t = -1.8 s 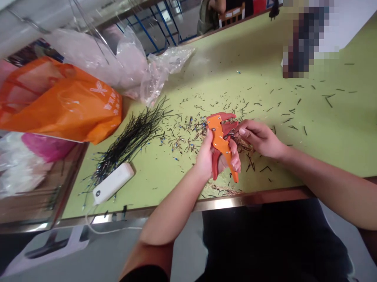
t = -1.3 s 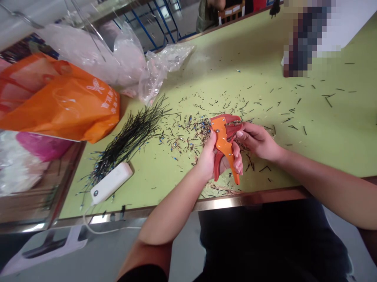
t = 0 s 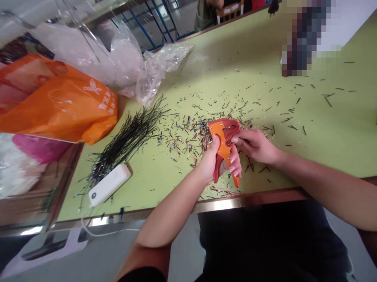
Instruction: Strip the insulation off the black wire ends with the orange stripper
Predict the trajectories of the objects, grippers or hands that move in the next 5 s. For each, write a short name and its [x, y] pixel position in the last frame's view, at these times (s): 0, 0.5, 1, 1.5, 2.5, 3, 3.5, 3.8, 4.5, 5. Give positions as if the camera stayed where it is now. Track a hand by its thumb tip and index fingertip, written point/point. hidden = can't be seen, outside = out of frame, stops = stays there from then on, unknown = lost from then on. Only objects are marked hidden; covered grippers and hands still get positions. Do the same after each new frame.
orange and red wire stripper: [223, 146] [225, 147] [215, 140] [222, 140] stops
short black wire: [234, 138] [237, 137] [240, 129] [240, 123] stops
left hand: [212, 127]/[229, 162] [217, 131]/[228, 163] [204, 121]/[220, 154] [218, 129]/[230, 154] [219, 131]/[231, 155] [219, 130]/[232, 155] [218, 127]/[231, 153] [219, 131]/[231, 153] [221, 130]/[226, 158] [205, 127]/[225, 160]
right hand: [231, 144]/[230, 148] [231, 141]/[226, 144] [237, 129]/[236, 134] [241, 124]/[240, 128] [243, 126]/[245, 131] [242, 126]/[246, 131] [243, 124]/[242, 130] [242, 128]/[245, 132] [241, 127]/[247, 132] [242, 122]/[244, 130]

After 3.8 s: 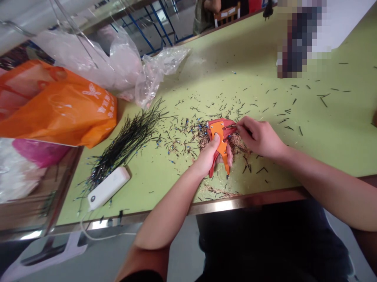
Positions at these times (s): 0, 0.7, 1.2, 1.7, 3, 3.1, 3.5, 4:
orange and red wire stripper: [220, 143] [221, 144] [220, 143] [191, 134] [221, 142] [224, 144] [227, 140] [221, 135]
short black wire: [236, 125] [238, 126] [236, 125] [246, 113] [236, 129] [236, 131] [238, 128] [237, 124]
left hand: [216, 132]/[229, 154] [218, 132]/[224, 159] [202, 129]/[222, 161] [168, 120]/[196, 143] [236, 154]/[238, 153] [238, 156]/[240, 154] [238, 159]/[241, 150] [232, 149]/[234, 143]
right hand: [239, 130]/[242, 134] [238, 128]/[243, 133] [238, 124]/[241, 131] [251, 112]/[250, 119] [235, 131]/[236, 138] [234, 133]/[236, 138] [237, 127]/[239, 133] [238, 121]/[236, 131]

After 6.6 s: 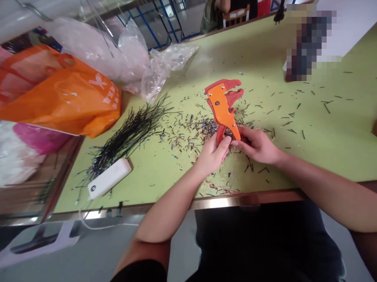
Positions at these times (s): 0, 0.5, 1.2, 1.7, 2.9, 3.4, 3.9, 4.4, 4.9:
orange and red wire stripper: [224, 110] [239, 93] [249, 84] [244, 88] [206, 124] [223, 135] [225, 137] [229, 144] [228, 141]
short black wire: hidden hidden hidden hidden [240, 124] [245, 122] [246, 121] [243, 139] [242, 135]
left hand: [231, 136]/[227, 144] [218, 126]/[229, 125] [222, 128]/[232, 127] [219, 126]/[229, 123] [221, 140]/[223, 132] [230, 150]/[234, 151] [230, 151]/[236, 153] [233, 158]/[241, 164] [230, 153]/[238, 159]
right hand: [232, 143]/[237, 142] [241, 128]/[245, 134] [248, 119]/[254, 128] [246, 121]/[252, 130] [242, 123]/[242, 128] [249, 121]/[248, 126] [250, 121]/[249, 128] [239, 139]/[234, 142] [241, 134]/[239, 140]

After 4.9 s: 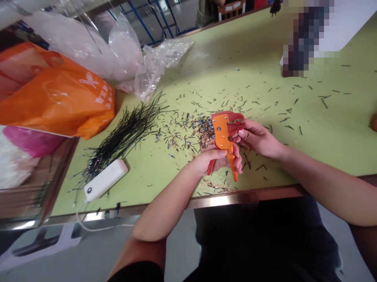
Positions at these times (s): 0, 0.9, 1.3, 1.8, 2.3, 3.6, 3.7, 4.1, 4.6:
orange and red wire stripper: [224, 139] [224, 140] [225, 139] [225, 138] [217, 132] [223, 134] stops
short black wire: [238, 132] [238, 134] [238, 134] [237, 132] [237, 121] [242, 116] stops
left hand: [226, 151]/[235, 157] [230, 148]/[234, 158] [234, 146]/[233, 157] [238, 142]/[229, 156] [228, 137]/[226, 148] [232, 145]/[235, 148] [233, 143]/[235, 148] [233, 143]/[233, 149] [233, 142]/[231, 149]
right hand: [237, 132]/[236, 138] [232, 137]/[227, 139] [231, 136]/[227, 139] [229, 137]/[226, 136] [235, 122]/[233, 128] [244, 117]/[242, 120] stops

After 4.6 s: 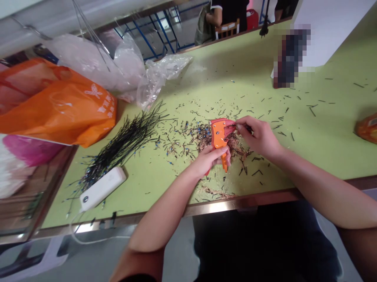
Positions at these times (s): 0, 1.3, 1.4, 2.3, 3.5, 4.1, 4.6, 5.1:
short black wire: [236, 125] [237, 125] [237, 125] [236, 122] [232, 133] [231, 132] [230, 135] [229, 139]
left hand: [229, 148]/[228, 155] [230, 149]/[226, 157] [231, 148]/[225, 159] [227, 147]/[224, 158] [223, 152]/[230, 154] [224, 152]/[230, 154] [221, 152]/[230, 155] [218, 156]/[231, 160]
right hand: [237, 126]/[234, 128] [240, 128]/[237, 131] [239, 129]/[236, 131] [240, 125]/[238, 130] [233, 133]/[232, 133] [234, 132]/[231, 132] [232, 135]/[230, 136] [232, 138]/[230, 140]

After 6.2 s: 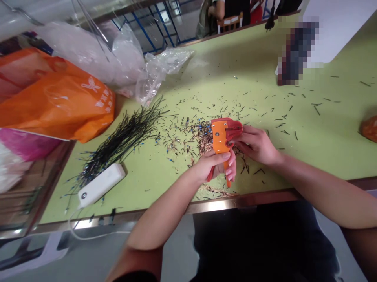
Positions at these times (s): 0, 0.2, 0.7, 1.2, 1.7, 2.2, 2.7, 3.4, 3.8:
orange and red wire stripper: [221, 145] [223, 147] [224, 145] [218, 137] [222, 139] stops
short black wire: [234, 139] [236, 141] [238, 130] [240, 120] stops
left hand: [231, 154]/[229, 165] [233, 157]/[229, 168] [235, 153]/[225, 166] [226, 146]/[236, 145] [229, 151]/[238, 149] [230, 151]/[234, 155] [228, 150]/[231, 155] [235, 147]/[227, 160] [227, 146]/[227, 159]
right hand: [234, 141]/[227, 144] [233, 141]/[227, 144] [233, 140]/[228, 143] [245, 121]/[238, 123] [242, 125]/[236, 127] [241, 125]/[241, 130] [243, 127]/[242, 130] [244, 127]/[244, 131] [242, 122]/[243, 129]

